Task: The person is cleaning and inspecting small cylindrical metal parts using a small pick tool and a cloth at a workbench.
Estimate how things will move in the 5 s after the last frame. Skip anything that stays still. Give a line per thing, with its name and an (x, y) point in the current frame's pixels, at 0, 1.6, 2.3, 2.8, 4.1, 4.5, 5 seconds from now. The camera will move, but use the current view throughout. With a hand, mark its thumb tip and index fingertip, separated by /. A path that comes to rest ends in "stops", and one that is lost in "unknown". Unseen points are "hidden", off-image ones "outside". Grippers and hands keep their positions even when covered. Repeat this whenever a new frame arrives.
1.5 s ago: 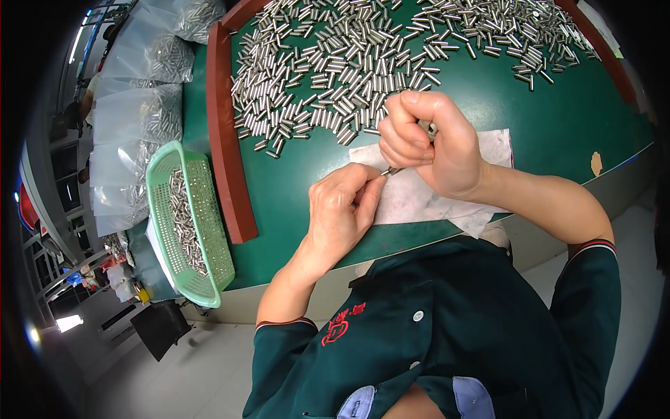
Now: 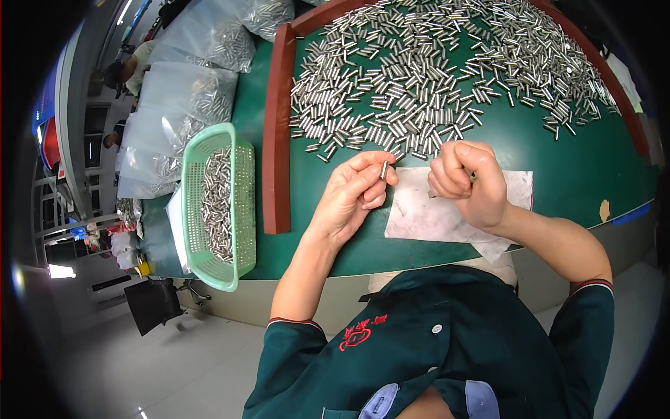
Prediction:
small metal cylinder: hidden (372, 163) (419, 196) (417, 194) (329, 154) hidden hidden
left hand: (376, 166)/(390, 159) (366, 162)/(371, 166) (413, 201)/(406, 199) (411, 200)/(403, 199) (315, 123)/(331, 128) (366, 144)/(343, 148) (344, 145)/(336, 146)
right hand: (454, 148)/(467, 185) (452, 140)/(468, 180) (460, 135)/(467, 177) (459, 134)/(467, 176) (458, 147)/(461, 175) (465, 162)/(468, 181) (465, 159)/(467, 179)

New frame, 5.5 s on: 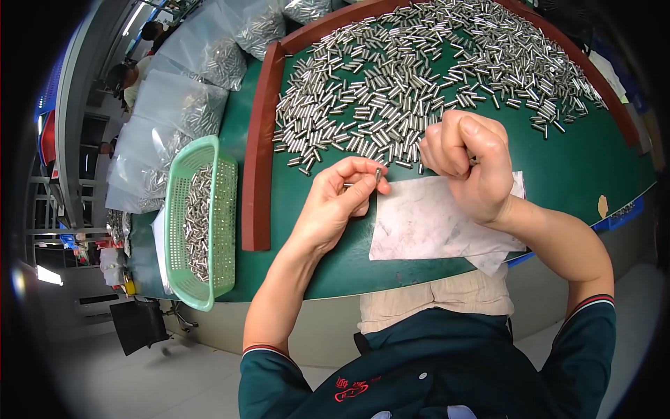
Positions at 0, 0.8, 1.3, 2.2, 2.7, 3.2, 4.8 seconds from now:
small metal cylinder: (378, 175) (405, 201) (406, 200) (407, 198) (357, 164) hidden hidden
small metal cylinder: hidden hidden hidden hidden hidden (387, 165) (402, 198)
left hand: (372, 177)/(380, 170) (397, 209)/(389, 205) unknown
right hand: (458, 123)/(464, 166) (447, 127)/(458, 174) (440, 127)/(452, 173) (424, 132)/(440, 177) (451, 109)/(465, 154) (451, 111)/(465, 152) (435, 123)/(449, 171)

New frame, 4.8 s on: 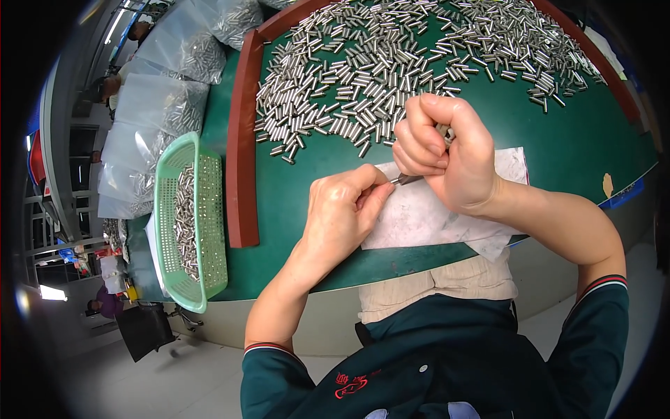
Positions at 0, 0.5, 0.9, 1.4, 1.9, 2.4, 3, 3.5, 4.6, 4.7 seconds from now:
small metal cylinder: (394, 181) (393, 181) (394, 181) (394, 183) (364, 160) (351, 161) hidden hidden hidden hidden
left hand: (385, 189)/(375, 189) (384, 189)/(375, 190) (385, 190)/(375, 190) (386, 189)/(374, 190) (355, 163)/(357, 169) (340, 147)/(361, 149) (375, 153)/(355, 155) (374, 189)/(374, 182) stops

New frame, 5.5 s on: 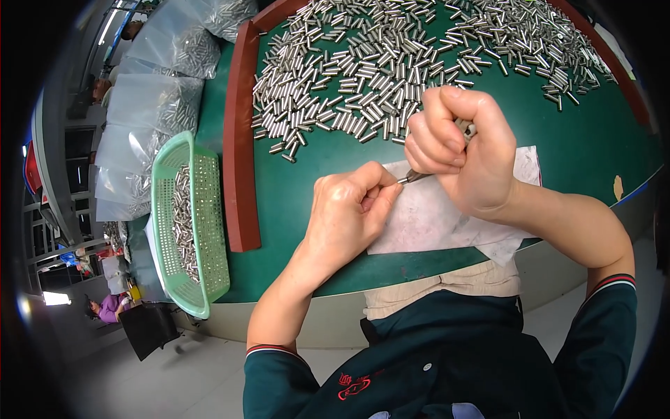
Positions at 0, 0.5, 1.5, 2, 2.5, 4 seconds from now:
small metal cylinder: (402, 181) (402, 181) (367, 156) hidden hidden hidden
left hand: (389, 188)/(380, 192) (390, 189)/(379, 192) (357, 156)/(366, 148) (321, 135)/(338, 170) (374, 149)/(365, 146) (383, 191)/(380, 187)

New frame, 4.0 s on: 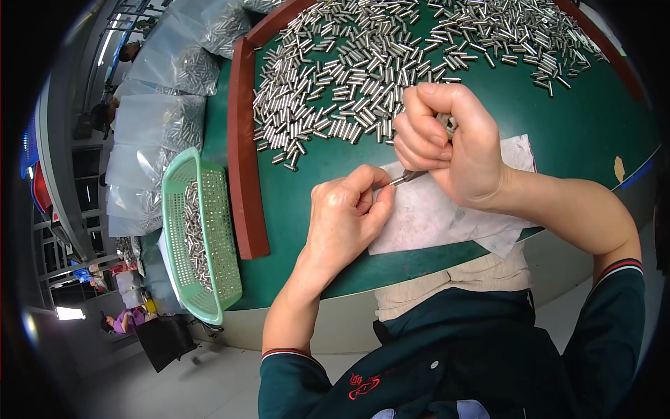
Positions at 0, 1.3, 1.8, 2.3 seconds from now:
small metal cylinder: (398, 181) (397, 183) (345, 162) hidden
left hand: (382, 192)/(378, 188) (387, 192)/(382, 188) (330, 156)/(345, 152) (350, 147)/(349, 152)

